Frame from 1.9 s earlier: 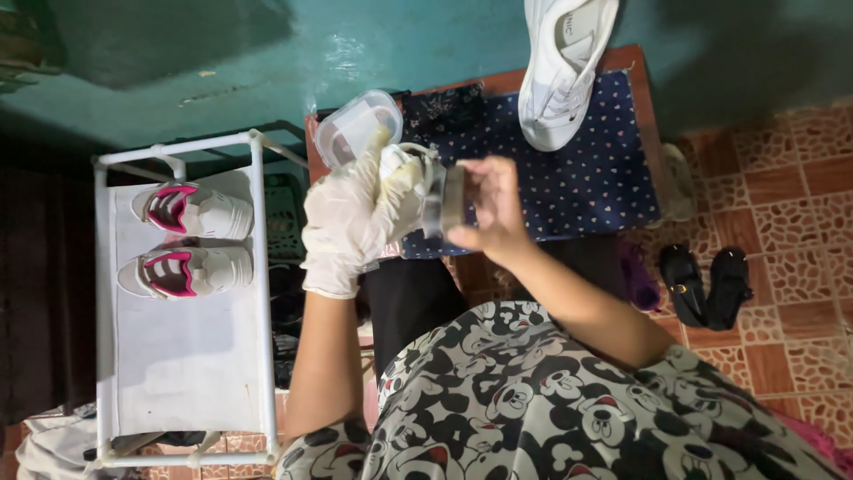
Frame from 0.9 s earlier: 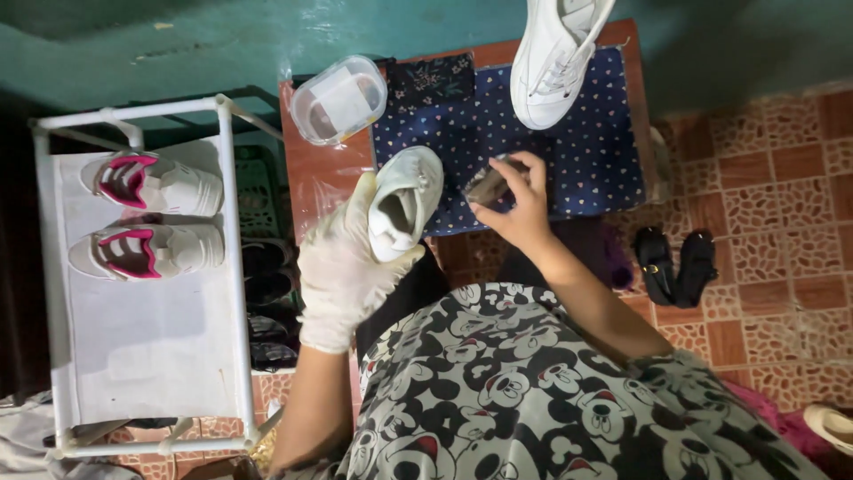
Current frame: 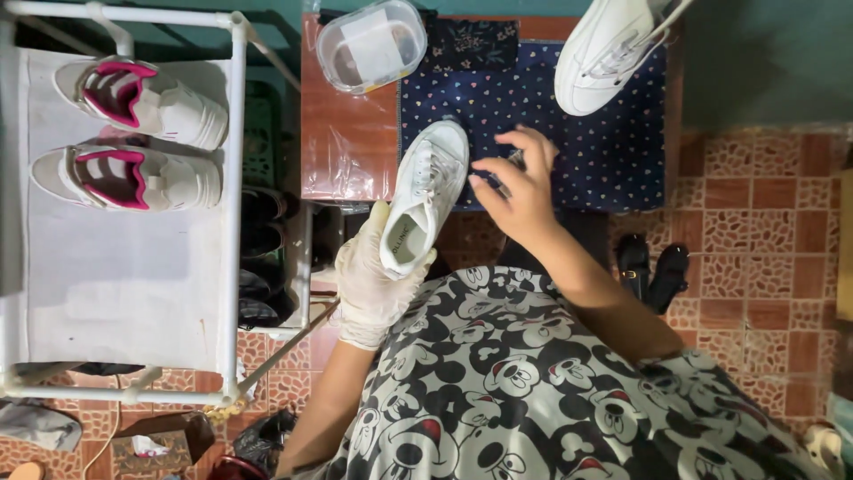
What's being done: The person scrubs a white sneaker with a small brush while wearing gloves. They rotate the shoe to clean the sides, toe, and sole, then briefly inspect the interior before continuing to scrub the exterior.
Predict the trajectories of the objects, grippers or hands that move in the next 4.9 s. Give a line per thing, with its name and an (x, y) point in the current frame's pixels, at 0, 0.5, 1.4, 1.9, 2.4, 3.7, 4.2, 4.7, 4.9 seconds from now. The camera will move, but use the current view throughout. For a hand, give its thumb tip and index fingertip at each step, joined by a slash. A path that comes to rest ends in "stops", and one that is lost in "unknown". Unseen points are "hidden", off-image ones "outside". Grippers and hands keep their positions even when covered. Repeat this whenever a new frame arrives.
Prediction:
white lace-up sneaker: (425, 197) (423, 200) (426, 197) (426, 199) (431, 200) (444, 193) stops
small wooden brush: (508, 171) (541, 157) stops
left hand: (434, 248)/(384, 206) (432, 260)/(386, 209) (436, 255)/(387, 203) (437, 255)/(391, 203) (444, 246)/(409, 197) (447, 233)/(427, 193) (449, 234)/(420, 183) stops
right hand: (472, 175)/(476, 167) (426, 190)/(431, 189) (439, 187)/(441, 176) (442, 189)/(448, 188) (452, 179)/(463, 184) (485, 142)/(487, 153) (467, 176)/(459, 168) (470, 177)/(458, 179) (485, 148)/(458, 140)

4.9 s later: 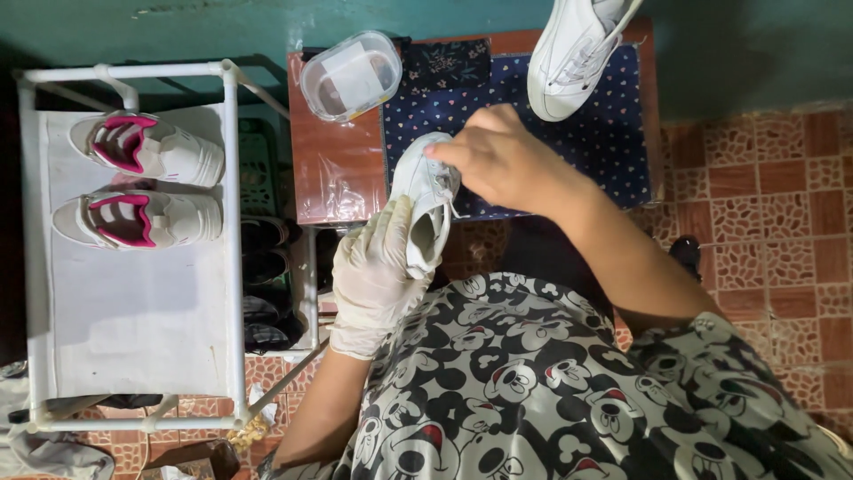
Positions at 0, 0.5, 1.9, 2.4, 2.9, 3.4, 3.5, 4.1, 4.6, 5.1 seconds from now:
white lace-up sneaker: (424, 203) (424, 202) (426, 199) (419, 195) (414, 197) (416, 188) (418, 187) (421, 189) (414, 187) (412, 187)
small wooden brush: (512, 162) (512, 162) (512, 162) (508, 173) (506, 172) (456, 192) (457, 183) (467, 156) (457, 183) (471, 172)
left hand: (436, 242)/(404, 195) (434, 244)/(402, 196) (437, 247)/(402, 190) (420, 247)/(375, 191) (427, 236)/(375, 192) (435, 227)/(378, 188) (431, 229)/(381, 183) (428, 226)/(381, 180) (428, 230)/(379, 185) (424, 207)/(372, 172)
right hand: (463, 159)/(434, 155) (452, 187)/(433, 163) (476, 179)/(475, 178) (521, 172)/(525, 141) (482, 203)/(526, 147) (441, 238)/(457, 144) (442, 224)/(468, 136) (445, 181)/(478, 119) (440, 221)/(471, 144) (448, 196)/(480, 135)

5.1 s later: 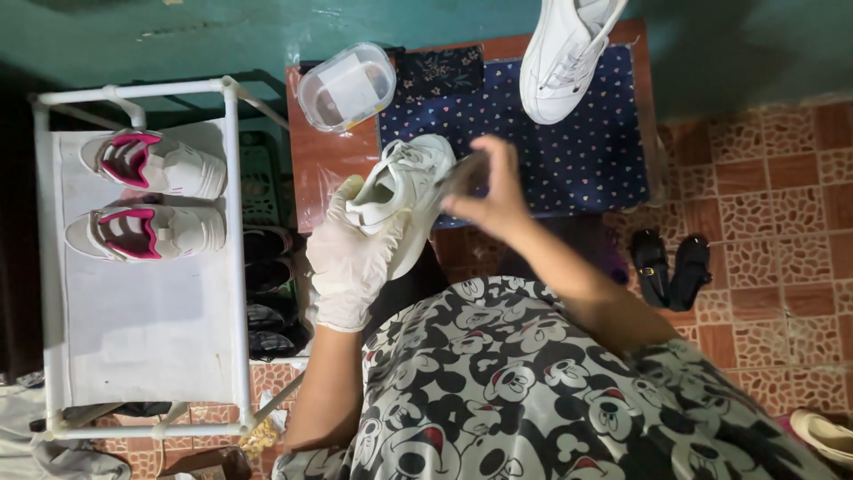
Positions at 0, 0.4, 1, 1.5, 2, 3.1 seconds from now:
white lace-up sneaker: (404, 195) (414, 176) (436, 142) (432, 155) (426, 170) (461, 165)
small wooden brush: (460, 179) (461, 192) (479, 170) (480, 171) (461, 197) (496, 170)
left hand: (416, 214)/(365, 181) (424, 161)/(337, 108) (404, 106)/(429, 89) (413, 147)/(399, 111) (396, 167)/(388, 150) (449, 165)/(436, 118)
right hand: (442, 202)/(472, 141) (447, 227)/(475, 155) (470, 186)/(500, 139) (461, 182)/(498, 143) (439, 226)/(479, 164) (487, 189)/(511, 132)

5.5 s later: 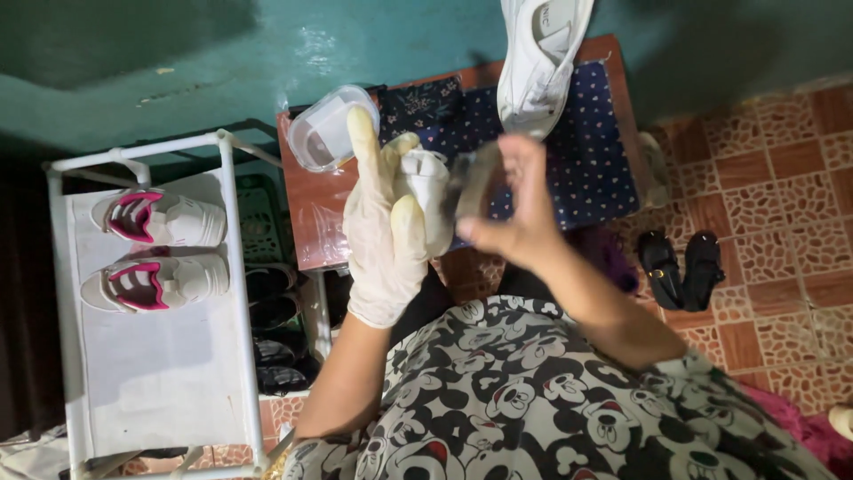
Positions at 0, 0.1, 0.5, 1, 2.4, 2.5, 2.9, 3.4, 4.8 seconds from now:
white lace-up sneaker: (425, 193) (429, 192) (425, 205) (415, 196) (399, 206) (396, 195) (421, 205) (428, 206) (406, 223)
small wooden brush: (473, 185) (467, 224) (471, 205) (474, 191) (444, 221) (440, 209) (467, 190) (482, 191) (455, 211)
left hand: (404, 184)/(381, 129) (394, 200)/(370, 127) (399, 224)/(356, 147) (396, 205)/(372, 168) (355, 204)/(359, 223) (356, 198)/(363, 216) (421, 253)/(378, 176) (438, 256)/(394, 169) (422, 261)/(354, 182)
right hand: (465, 230)/(499, 142) (461, 259)/(493, 167) (462, 232)/(488, 164) (455, 206)/(487, 156) (431, 242)/(465, 177) (426, 245)/(459, 174) (445, 212)/(483, 158) (466, 221)/(497, 152) (445, 240)/(466, 165)

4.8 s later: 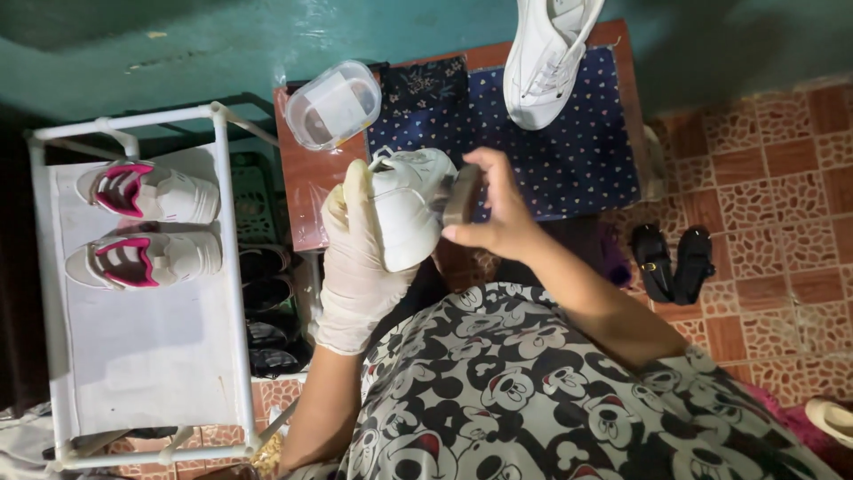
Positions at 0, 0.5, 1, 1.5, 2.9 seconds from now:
white lace-up sneaker: (408, 207) (407, 217) (403, 231) (410, 234) (405, 223)
small wooden brush: (457, 197) (474, 186) (447, 215) (464, 198) (444, 246)
left hand: (423, 247)/(357, 162) (409, 274)/(354, 195) (410, 289)/(350, 238) (417, 288)/(372, 246) (421, 274)/(351, 233)
right hand: (446, 227)/(470, 150) (458, 219)/(485, 155) (437, 251)/(464, 195) (458, 226)/(476, 183) (447, 273)/(455, 217)

